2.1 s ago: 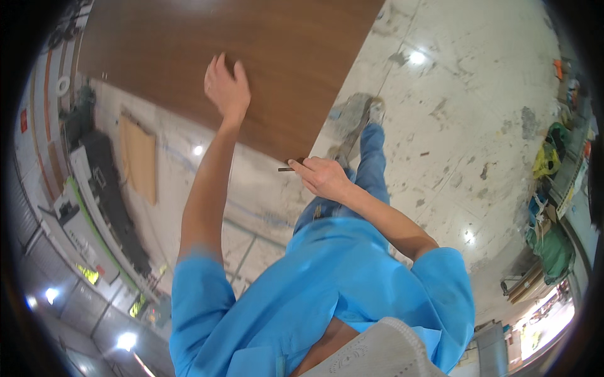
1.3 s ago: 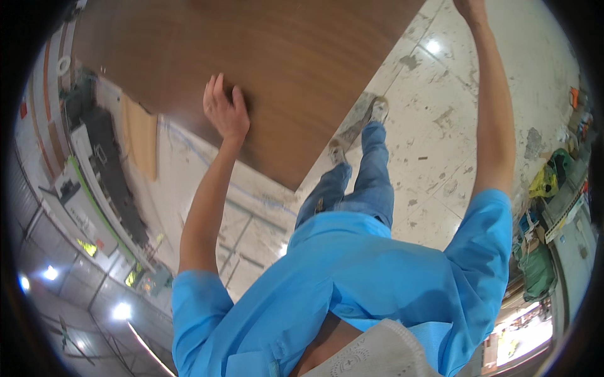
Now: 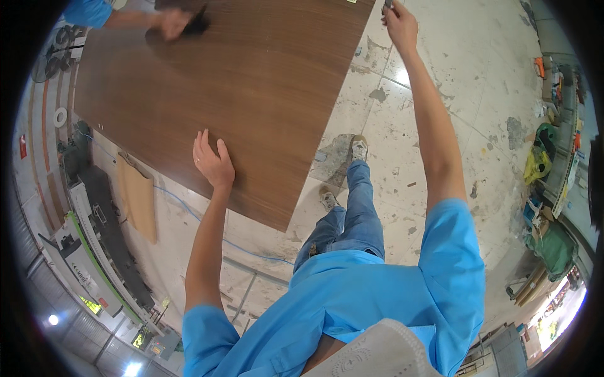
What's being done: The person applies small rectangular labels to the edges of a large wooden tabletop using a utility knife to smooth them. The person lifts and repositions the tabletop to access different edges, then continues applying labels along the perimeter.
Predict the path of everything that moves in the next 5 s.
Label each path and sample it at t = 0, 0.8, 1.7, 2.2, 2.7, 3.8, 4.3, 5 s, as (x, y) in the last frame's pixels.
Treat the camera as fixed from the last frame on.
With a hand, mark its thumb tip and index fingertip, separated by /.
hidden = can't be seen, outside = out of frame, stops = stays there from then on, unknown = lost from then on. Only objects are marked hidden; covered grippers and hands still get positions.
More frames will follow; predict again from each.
flat metal utility knife blade: (388, 4) (344, 69) (387, 17) (353, 75) (316, 141) (393, 175) (415, 151) (389, 113)
left hand: (220, 141)/(205, 131) (223, 134)/(208, 124) (222, 139)/(207, 129) (222, 146)/(207, 136) (229, 130)/(211, 119) (335, 77)/(343, 56) (362, 1)/outside (325, 120)/(329, 99)
right hand: (385, 10)/(383, 1) (352, 81)/(344, 64) (386, 31)/(386, 22) outside (330, 155)/(314, 140) (387, 182)/(385, 177) (410, 157)/(407, 154) (386, 122)/(385, 118)

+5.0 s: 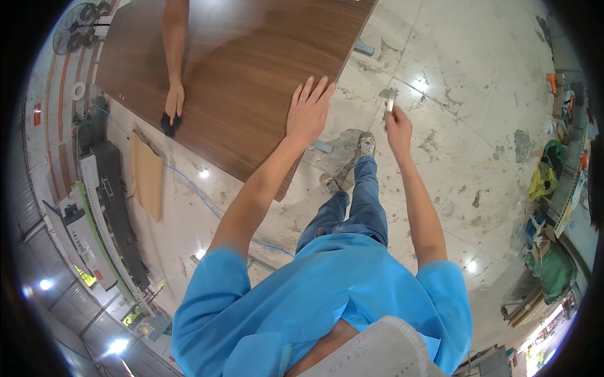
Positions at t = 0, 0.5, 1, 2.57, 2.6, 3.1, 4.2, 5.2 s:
flat metal utility knife blade: (390, 105) (378, 66) (363, 28) (305, 205) (305, 203) (300, 179) stops
left hand: (328, 103)/(333, 85) (300, 173)/(305, 157) (300, 163)/(302, 148) (297, 208)/(300, 207) (297, 206)/(300, 206) (292, 180)/(296, 182) stops
right hand: (387, 112)/(387, 109) outside (371, 33)/(364, 24) (310, 201)/(312, 203) (310, 199)/(313, 202) (309, 176)/(309, 178) stops

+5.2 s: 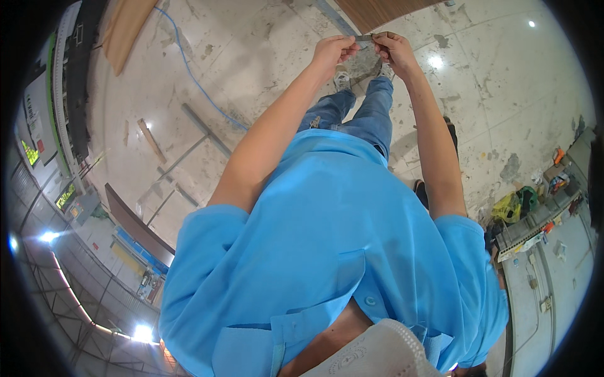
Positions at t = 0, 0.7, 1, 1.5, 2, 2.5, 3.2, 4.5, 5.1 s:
flat metal utility knife blade: (363, 38) (363, 39) (367, 33) (364, 39) (365, 38) (364, 40) (442, 76) (543, 42) outside
left hand: (354, 38)/(355, 42) (352, 38)/(355, 43) (352, 34)/(357, 37) (352, 35)/(354, 39) (354, 33)/(354, 36) (353, 31)/(354, 35) (361, 37)/(364, 32) outside (516, 1)/outside
right hand: (376, 37)/(373, 40) (375, 38)/(371, 39) (382, 31)/(379, 33) (375, 40)/(373, 44) (377, 39)/(374, 40) (378, 34)/(375, 36) (451, 89)/(449, 91) (551, 52)/(546, 50) outside

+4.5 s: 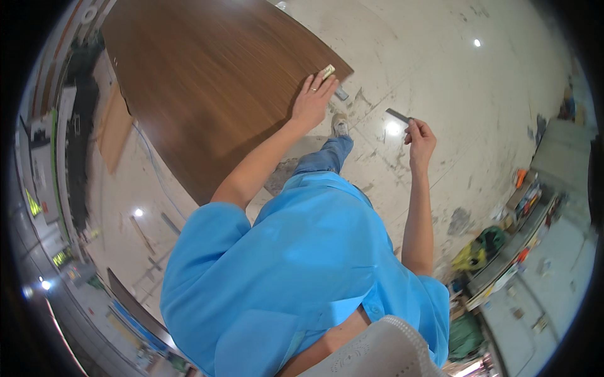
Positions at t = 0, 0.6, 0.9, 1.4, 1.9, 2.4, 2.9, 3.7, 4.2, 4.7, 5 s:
flat metal utility knife blade: (399, 116) (376, 70) (371, 75) (353, 81) (349, 81) (352, 77) (350, 81) (351, 78) (352, 83) (352, 83) (347, 73)
left hand: (322, 100)/(336, 80) (359, 86)/(357, 80) (367, 93)/(354, 90) (353, 90)/(354, 89) (350, 90)/(351, 89) (348, 87)/(348, 85) (350, 90)/(351, 88) (347, 85)/(348, 84) (350, 90)/(352, 89) (350, 92)/(352, 91) (349, 84)/(348, 82)
right hand: (411, 122)/(408, 121) (379, 64)/(381, 69) (367, 63)/(371, 66) (350, 72)/(351, 75) (346, 72)/(346, 74) (349, 66)/(349, 69) (347, 72)/(348, 74) (348, 68)/(349, 71) (348, 72)/(349, 75) (348, 74)/(348, 76) (345, 61)/(344, 65)

